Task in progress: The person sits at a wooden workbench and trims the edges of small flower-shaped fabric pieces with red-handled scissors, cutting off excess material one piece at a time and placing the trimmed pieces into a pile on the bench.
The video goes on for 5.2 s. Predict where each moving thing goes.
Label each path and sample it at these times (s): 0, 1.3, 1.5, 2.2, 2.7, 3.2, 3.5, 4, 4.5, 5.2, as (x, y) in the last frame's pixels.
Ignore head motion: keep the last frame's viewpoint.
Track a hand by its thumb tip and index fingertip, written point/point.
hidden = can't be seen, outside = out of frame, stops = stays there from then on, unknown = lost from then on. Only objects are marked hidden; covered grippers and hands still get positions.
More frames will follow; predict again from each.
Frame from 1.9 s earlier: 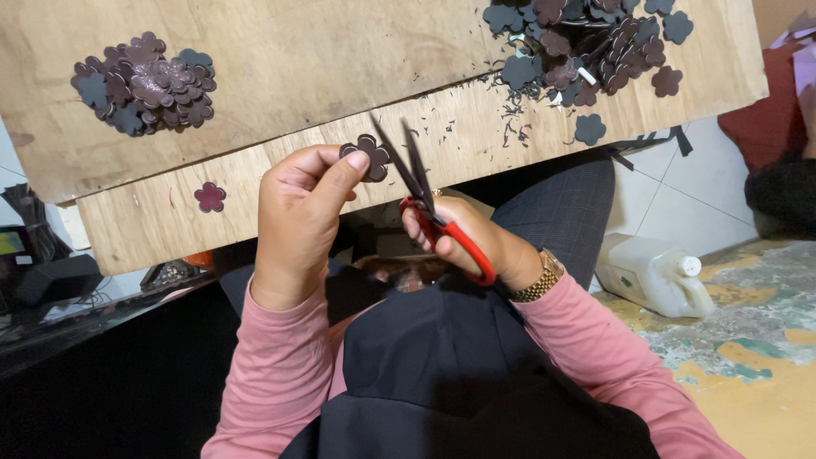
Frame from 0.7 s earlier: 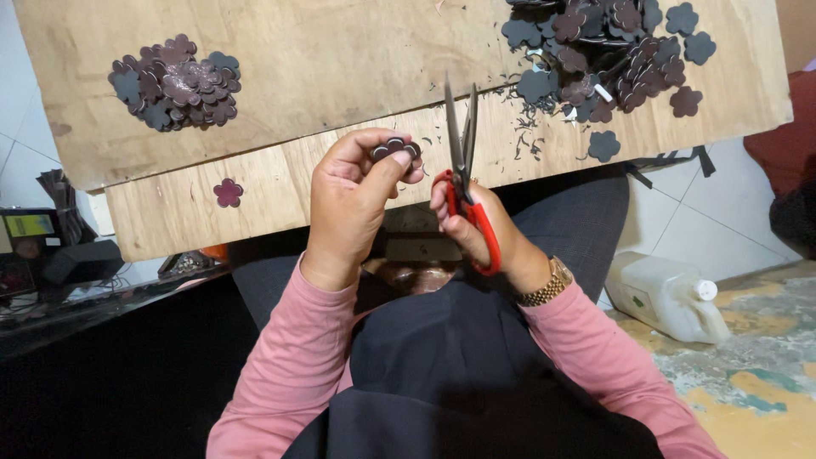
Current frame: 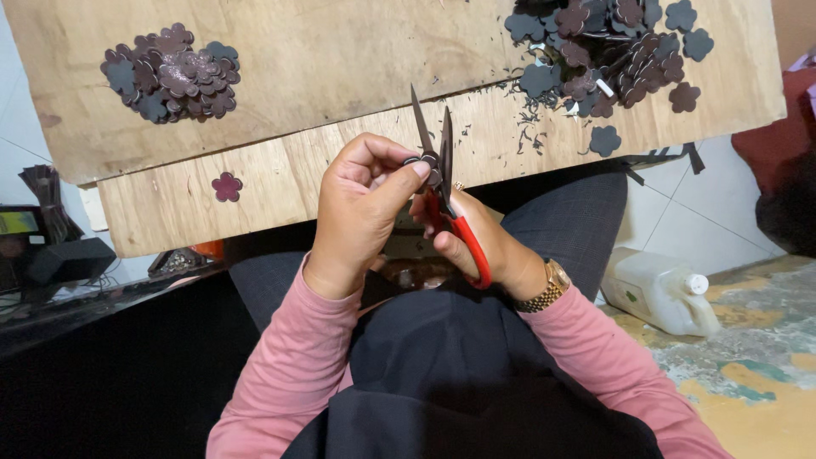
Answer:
dark brown flower-shaped fabric piece: (423, 170) (436, 168) (436, 166) (439, 171) (435, 172) (427, 171) (419, 169) (409, 168) (403, 166) (395, 160)
left hand: (419, 166)/(410, 160) (431, 168)/(417, 165) (432, 166)/(420, 166) (433, 171)/(422, 166) (430, 169)/(419, 166) (423, 169)/(414, 157) (416, 167)/(410, 155) (408, 166)/(402, 151) (408, 162)/(399, 143) (396, 158)/(378, 127)
right hand: (443, 245)/(416, 207) (447, 238)/(424, 209) (448, 238)/(425, 211) (457, 244)/(422, 206) (458, 244)/(424, 210) (457, 244)/(430, 221) (454, 242)/(427, 218) (453, 245)/(438, 229) (448, 238)/(442, 234) (444, 236)/(440, 237)

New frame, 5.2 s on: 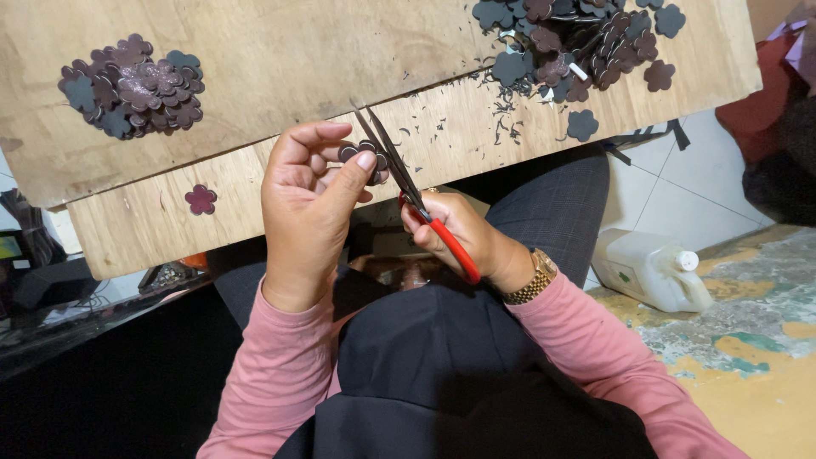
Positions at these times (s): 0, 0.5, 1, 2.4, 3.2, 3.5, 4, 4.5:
red-handled scissors: (412, 195) (412, 196) (415, 196) (413, 198) (410, 200) (427, 179) (503, 146) (488, 152)
dark brown flower-shaped fabric piece: (365, 161) (365, 157) (371, 159) (365, 156) (364, 155) (365, 154) (416, 172) (411, 172)
left hand: (365, 159)/(344, 128) (362, 157)/(332, 115) (370, 162)/(337, 116) (366, 163)/(318, 109) (352, 157)/(300, 103) (344, 156)/(300, 107) (387, 167)/(365, 120) (404, 168)/(406, 151)
right hand: (421, 234)/(421, 235) (423, 243)/(414, 232) (424, 239)/(414, 229) (424, 241)/(422, 235) (420, 240)/(417, 236) (439, 223)/(414, 218) (431, 186)/(447, 172) (428, 191)/(443, 178)

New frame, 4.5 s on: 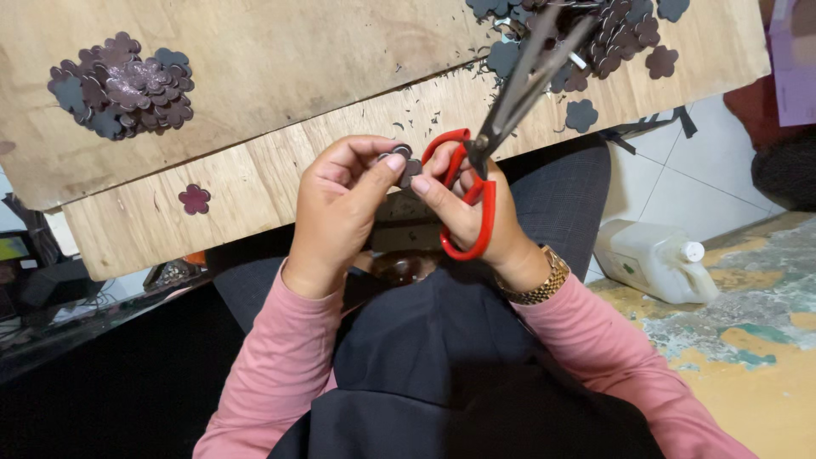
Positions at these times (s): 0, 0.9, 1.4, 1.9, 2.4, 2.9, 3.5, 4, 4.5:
red-handled scissors: (482, 145) (429, 176) (464, 148) (413, 193) (412, 197) (418, 192) (415, 188) (412, 188) (397, 207)
dark brown flower-shaped fabric piece: (403, 167) (377, 149) (349, 132) (388, 180) (392, 187) (401, 180) (394, 176) (375, 166) (357, 177)
left hand: (396, 163)/(397, 146) (369, 156)/(361, 130) (348, 151)/(327, 107) (378, 180)/(376, 166) (385, 179)/(383, 170) (391, 176)/(388, 167) (385, 169)/(382, 163) (376, 171)/(373, 152) (358, 181)/(334, 139)
right hand: (421, 186)/(437, 173) (414, 228)/(401, 199) (443, 184)/(425, 168) (410, 253)/(386, 201) (404, 258)/(380, 202) (408, 240)/(390, 201) (409, 228)/(403, 219) (410, 235)/(390, 210) (400, 256)/(386, 227)

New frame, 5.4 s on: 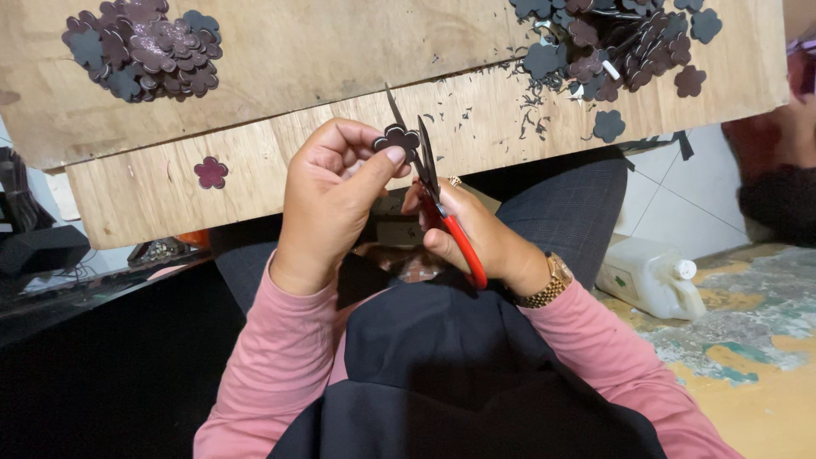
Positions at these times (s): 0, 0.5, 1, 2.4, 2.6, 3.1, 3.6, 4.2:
red-handled scissors: (431, 193) (435, 190) (433, 191) (448, 178) (448, 182) (443, 194) stops
dark brown flower-shaped fabric piece: (396, 144) (407, 152) (407, 155) (410, 145) (406, 157) (422, 181) (414, 180) (422, 181)
left hand: (394, 153)/(385, 143) (405, 158)/(393, 153) (405, 160)/(393, 157) (395, 157)/(394, 129) (398, 155)/(403, 138) (416, 175)/(418, 169) stops
right hand: (426, 244)/(409, 204) (442, 240)/(407, 194) (438, 236)/(411, 199) (453, 220)/(419, 196) (449, 226)/(416, 198) (452, 244)/(417, 211) stops

